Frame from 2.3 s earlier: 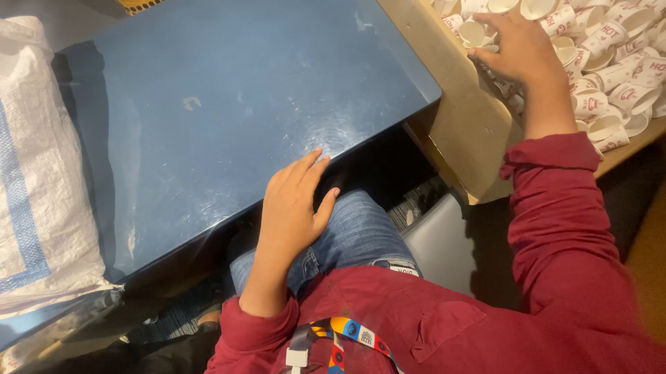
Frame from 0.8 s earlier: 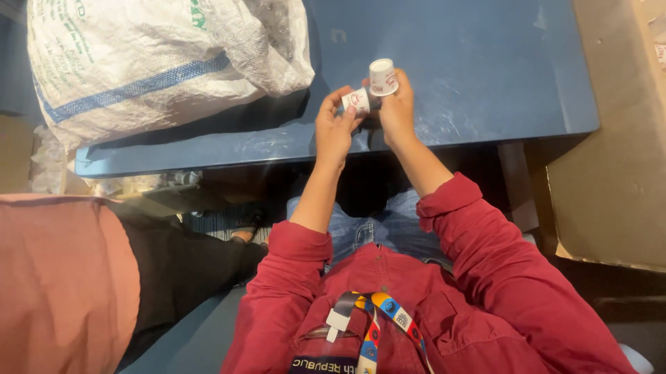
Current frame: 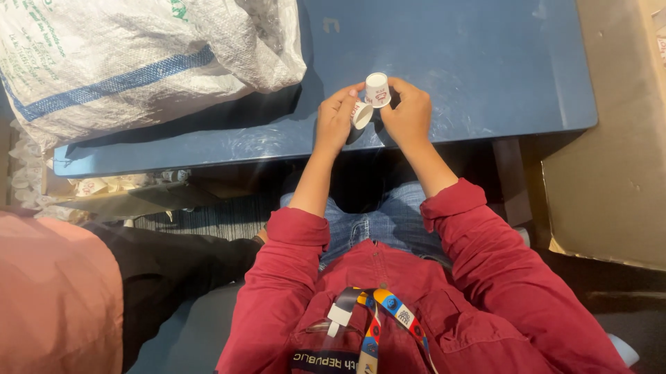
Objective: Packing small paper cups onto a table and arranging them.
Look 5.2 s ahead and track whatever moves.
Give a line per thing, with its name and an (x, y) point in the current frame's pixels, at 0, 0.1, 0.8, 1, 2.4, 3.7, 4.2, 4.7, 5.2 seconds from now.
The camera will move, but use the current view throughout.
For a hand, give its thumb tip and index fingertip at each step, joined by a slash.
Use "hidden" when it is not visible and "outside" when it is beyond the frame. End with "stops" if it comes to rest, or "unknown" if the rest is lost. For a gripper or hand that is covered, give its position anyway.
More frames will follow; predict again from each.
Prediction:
white paper cup with red print: (378, 89) (378, 93) (376, 100) (379, 98) (363, 106) (363, 106) (363, 106) hidden hidden
white paper cup with red print: (361, 114) (361, 115) (360, 115) (363, 114) (345, 103) (371, 97) (370, 100) (366, 106) (372, 108)
left hand: (355, 91)/(365, 85) (354, 92)/(366, 88) (352, 92)/(365, 90) (354, 91)/(368, 92) (343, 103)/(346, 86) (360, 99)/(365, 82) (359, 102)/(364, 94) (358, 112)/(360, 104) (232, 160)/(253, 151)
right hand: (379, 93)/(383, 81) (378, 97)/(380, 75) (380, 103)/(367, 81) (382, 98)/(371, 79) (368, 116)/(373, 77) (373, 106)/(379, 88) (372, 108)/(376, 91) (372, 114)/(372, 94) (523, 136)/(497, 132)

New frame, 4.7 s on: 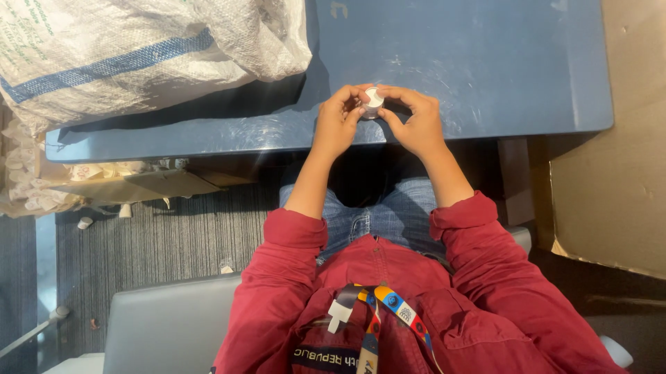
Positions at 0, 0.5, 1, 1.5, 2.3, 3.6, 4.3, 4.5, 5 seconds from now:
blue table: (358, 44) (358, 44) (369, 44) (364, 30) (343, 31) (362, 23) (384, 27) (377, 28) (377, 26)
left hand: (363, 108)/(366, 101) (232, 154)/(254, 145) (243, 124)/(247, 122) (237, 127)/(243, 128) (169, 120)/(175, 120) (55, 122)/(51, 131) (51, 105)/(44, 114) (50, 111)/(43, 120) (51, 107)/(47, 120)
right hand: (379, 111)/(380, 91) (533, 137)/(505, 132) (506, 118)/(499, 118) (511, 114)/(501, 111) (508, 105)/(494, 104) (546, 119)/(539, 119) (538, 106)/(513, 107) (530, 105)/(509, 106) (525, 115)/(507, 119)

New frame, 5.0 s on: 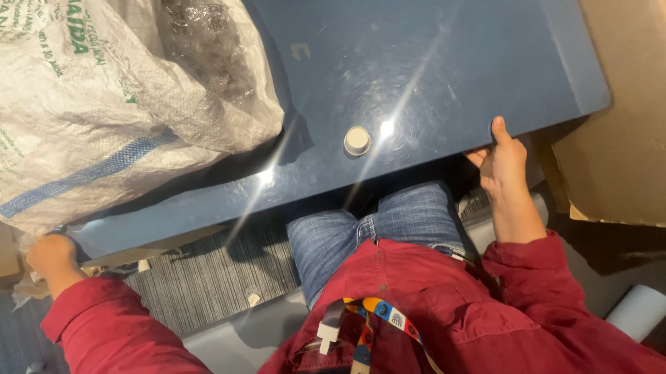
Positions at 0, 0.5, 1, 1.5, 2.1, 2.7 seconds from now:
blue table: (325, 71) (329, 73) (327, 71) (324, 83) (324, 88) (310, 75)
left hand: (46, 229)/(46, 241) (57, 235)/(52, 243) (40, 244)/(37, 252) (39, 256)/(42, 264) (48, 267)/(49, 272) (304, 170)/(284, 146)
right hand: (500, 121)/(485, 124) (499, 108)/(481, 113) (505, 109)/(489, 111) (497, 131)/(481, 134) (497, 126)/(485, 128) (336, 162)/(331, 127)

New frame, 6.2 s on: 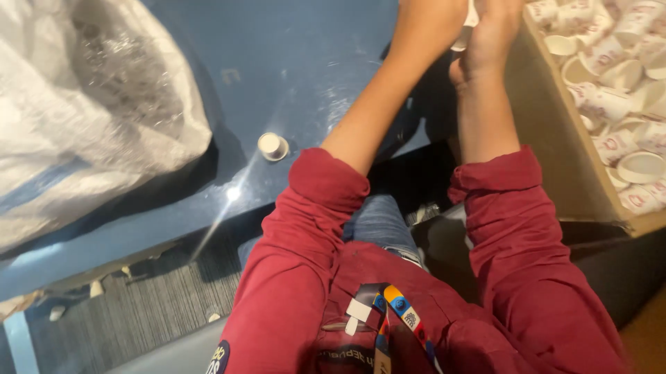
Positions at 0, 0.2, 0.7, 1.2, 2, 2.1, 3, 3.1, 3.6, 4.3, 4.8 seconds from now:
white paper cup with red print: hidden (329, 102) (333, 130) (349, 142) (349, 142) (359, 129) (384, 123) (338, 141) (309, 131) (318, 134) (314, 140)
white paper cup with red print: hidden (306, 28) (305, 59) (313, 52) (281, 46) (270, 49) (276, 80) (274, 78) (303, 71) (305, 60) (305, 60)
white paper cup with red print: hidden hidden hidden hidden (312, 80) (312, 80) (312, 80) (312, 80) (338, 69) (353, 52) (353, 52)
white paper cup with red print: hidden hidden (332, 41) (329, 35) (325, 25) (325, 25) (325, 25) (325, 25) (325, 25) (325, 25) hidden
white paper cup with red print: hidden hidden (339, 49) (360, 41) (360, 41) (360, 41) (360, 41) (360, 41) (360, 41) (360, 41) hidden
white paper cup with red print: hidden hidden (323, 82) (345, 80) stops
white paper cup with red print: hidden hidden (355, 75) (369, 73) stops
right hand: outside (364, 25)/outside (357, 60)/(367, 32) (373, 66)/(383, 46) (367, 117)/(379, 83) (366, 119)/(382, 82) (382, 96)/(404, 79) (355, 107)/(367, 88) (315, 116)/(321, 80) (326, 130)/(331, 100) (323, 141)/(327, 103)

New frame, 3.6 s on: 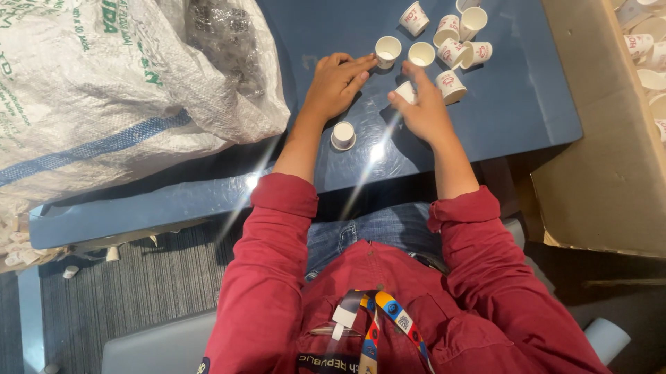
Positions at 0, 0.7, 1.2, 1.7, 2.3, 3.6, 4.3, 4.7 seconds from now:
white paper cup with red print: (406, 93) (413, 98) (408, 103) (408, 107) (357, 121) (346, 136) (348, 127) (348, 127)
white paper cup with red print: (420, 56) (437, 40) stops
white paper cup with red print: (450, 85) (450, 85) (450, 85) (450, 85) (450, 85) (450, 85) (449, 71) (434, 88)
left hand: (367, 73)/(376, 61) (362, 152)/(348, 106) (360, 154)/(345, 100) (356, 141)/(343, 105) (353, 128)/(350, 108) (339, 143)/(340, 122) (345, 141)/(351, 131) (440, 99)/(430, 64)
right hand: (391, 96)/(404, 63) (400, 111)/(412, 82) (398, 119)/(410, 82) (401, 122)/(412, 96) (367, 134)/(365, 108) (356, 142)/(344, 123) (444, 85)/(464, 63) (444, 92)/(460, 71)

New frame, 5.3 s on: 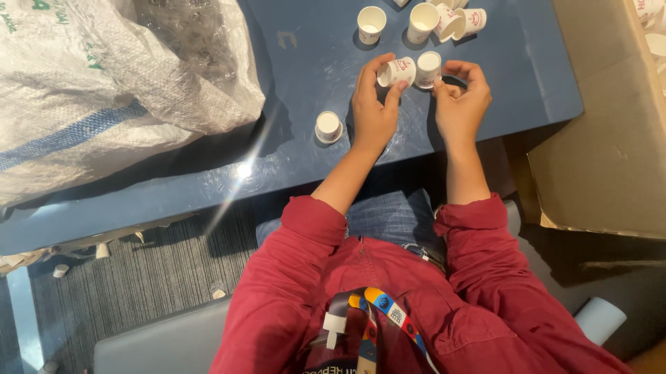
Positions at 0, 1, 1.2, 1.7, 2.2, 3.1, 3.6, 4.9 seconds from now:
white paper cup with red print: (396, 72) (362, 125) (349, 129) (331, 129) (316, 125) (316, 127) (317, 126) hidden
white paper cup with red print: (428, 70) (409, 74) (409, 74) (409, 74) (409, 74) (409, 74) (409, 74) (317, 120)
left hand: (404, 82)/(390, 57) (367, 135)/(357, 102) (355, 133)/(342, 109) (322, 128)/(318, 112) (308, 130)/(307, 112) (317, 138)/(313, 119) (318, 141)/(310, 119) (312, 125)/(311, 109)
right hand: (436, 78)/(448, 64) (380, 128)/(387, 103) (371, 124)/(373, 104) (343, 133)/(343, 104) (329, 128)/(330, 100) (328, 138)/(328, 108) (378, 108)/(396, 67) (330, 123)/(324, 95)

